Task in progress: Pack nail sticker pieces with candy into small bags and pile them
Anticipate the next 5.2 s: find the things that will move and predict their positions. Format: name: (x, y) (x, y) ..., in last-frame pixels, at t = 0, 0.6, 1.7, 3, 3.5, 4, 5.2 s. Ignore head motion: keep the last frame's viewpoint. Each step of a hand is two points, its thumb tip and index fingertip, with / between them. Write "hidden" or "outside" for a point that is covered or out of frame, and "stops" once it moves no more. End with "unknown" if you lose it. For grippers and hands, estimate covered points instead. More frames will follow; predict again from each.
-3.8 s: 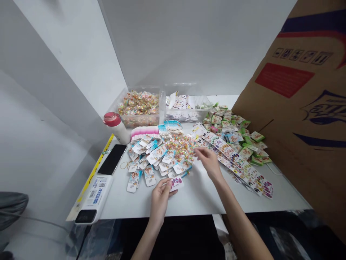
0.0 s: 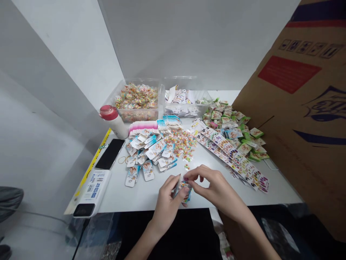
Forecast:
small white and blue packet: (183, 191) (182, 191) (181, 194) (233, 134) stops
small white and blue packet: hidden hidden hidden (186, 190) (179, 171) (175, 170) (175, 170)
nail sticker strip: hidden hidden hidden (220, 147) (224, 150) (190, 160) (200, 209)
left hand: (188, 186)/(190, 182) (185, 188)/(184, 179) (184, 193)/(177, 186) (185, 187)/(188, 180) (185, 181)/(186, 170) (195, 184)/(194, 167) (178, 178)/(185, 172)
right hand: (190, 182)/(185, 177) (190, 184)/(185, 183) (184, 188)/(188, 188) (240, 132)/(250, 123) (230, 148)/(233, 149) (206, 176)/(202, 167) (191, 188)/(183, 179)

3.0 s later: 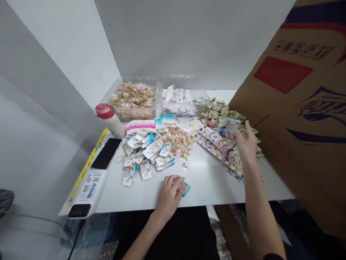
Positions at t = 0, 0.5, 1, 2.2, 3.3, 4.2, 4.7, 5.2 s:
small white and blue packet: (184, 188) (176, 170) (173, 168) (173, 168) (173, 168) (173, 168) (173, 168) (175, 171)
nail sticker strip: (217, 145) (221, 148) (188, 159) (198, 206) (183, 176) (183, 188) (175, 173) (185, 174)
small wrapped candy: hidden hidden hidden hidden hidden (187, 150) (184, 164) (188, 169)
left hand: (183, 186)/(185, 179) (182, 180)/(183, 168) (192, 182)/(192, 166) (176, 176)/(182, 170) (173, 179)/(181, 177) (179, 183)/(180, 185) (170, 173)/(171, 173) (175, 174)/(175, 165)
right hand: (236, 130)/(246, 122) (227, 146)/(230, 148) (203, 174)/(200, 166) (188, 186)/(180, 178) (185, 175)/(188, 158) (188, 148)/(188, 146) (182, 163)/(185, 164) (184, 171)/(182, 165)

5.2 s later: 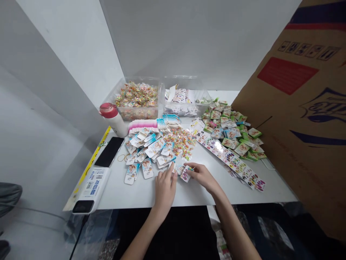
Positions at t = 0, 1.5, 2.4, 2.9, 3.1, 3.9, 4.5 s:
small white and blue packet: (177, 169) (177, 189) (177, 189) (179, 190) (181, 193) (179, 197) (239, 134)
left hand: (177, 174)/(176, 164) (182, 184)/(185, 178) (180, 187)/(176, 175) (182, 187)/(184, 185) (184, 189)/(184, 185) (180, 186)/(179, 185) (175, 178)/(176, 173)
right hand: (186, 171)/(183, 165) (183, 179)/(183, 175) (188, 184)/(184, 188) (186, 182)/(185, 186) (184, 183)/(186, 185) (182, 191)/(181, 190) (236, 132)/(243, 128)

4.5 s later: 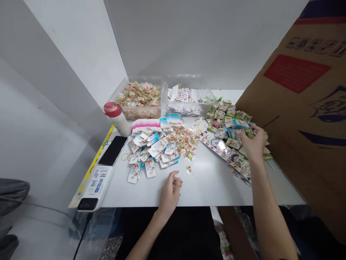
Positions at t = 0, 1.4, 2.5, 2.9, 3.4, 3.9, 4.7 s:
small white and blue packet: (245, 134) (237, 133) stops
nail sticker strip: (230, 155) (179, 187) (182, 161) (180, 184) (183, 170) (179, 180) (178, 175)
left hand: (179, 178)/(179, 173) (178, 178)/(175, 177) (178, 177)/(181, 171) (169, 171)/(172, 166) (177, 176)/(175, 167) (176, 177)/(173, 169) (175, 176)/(172, 178)
right hand: (241, 132)/(248, 127) (189, 178)/(187, 177) (183, 172)/(182, 162) (185, 187)/(176, 178) (184, 173)/(182, 163) (192, 170)/(186, 165) (182, 171)/(187, 173)

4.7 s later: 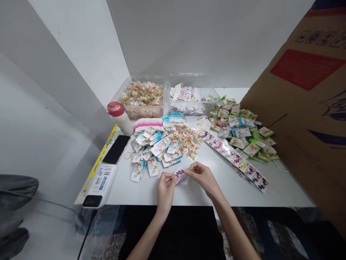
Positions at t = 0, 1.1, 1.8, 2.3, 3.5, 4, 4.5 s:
nail sticker strip: (180, 175) (185, 170) (183, 181) (187, 182) hidden hidden hidden
small white and blue packet: (153, 168) (175, 187) (183, 189) (185, 192) (183, 196) (191, 179) (273, 137)
small wrapped candy: (186, 172) (189, 164) hidden hidden hidden hidden hidden
left hand: (177, 175)/(174, 177) (174, 180)/(179, 169) (188, 183)/(187, 172) (187, 188)/(185, 185) (186, 187)/(183, 182) (182, 181)/(178, 172) (178, 178)/(175, 171)
right hand: (185, 171)/(189, 172) (188, 167)/(189, 161) (186, 177)/(183, 181) (190, 179)/(185, 169) (189, 189)/(184, 187) (197, 173)/(195, 171) (251, 137)/(252, 135)

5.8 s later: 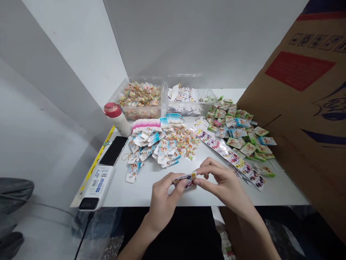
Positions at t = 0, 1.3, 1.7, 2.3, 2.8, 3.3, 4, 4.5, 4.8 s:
purple and yellow nail sticker strip: (187, 180) (182, 163) (176, 160) (191, 210) (177, 209) (180, 202) (180, 177) (184, 165) (180, 201)
left hand: (185, 181)/(190, 177) (179, 177)/(184, 174) (175, 174)/(172, 168) (160, 174)/(181, 174) (180, 177)/(180, 179) (180, 175)/(181, 174) (176, 177)/(182, 172) (180, 177)/(184, 175) (174, 175)/(182, 174)
right hand: (195, 182)/(191, 172) (185, 174)/(183, 167) (188, 171)/(185, 165) (189, 186)/(182, 178) (189, 179)/(185, 175) (185, 177)/(184, 172) (188, 185)/(184, 180) (186, 178)/(182, 171) (194, 186)/(181, 185)

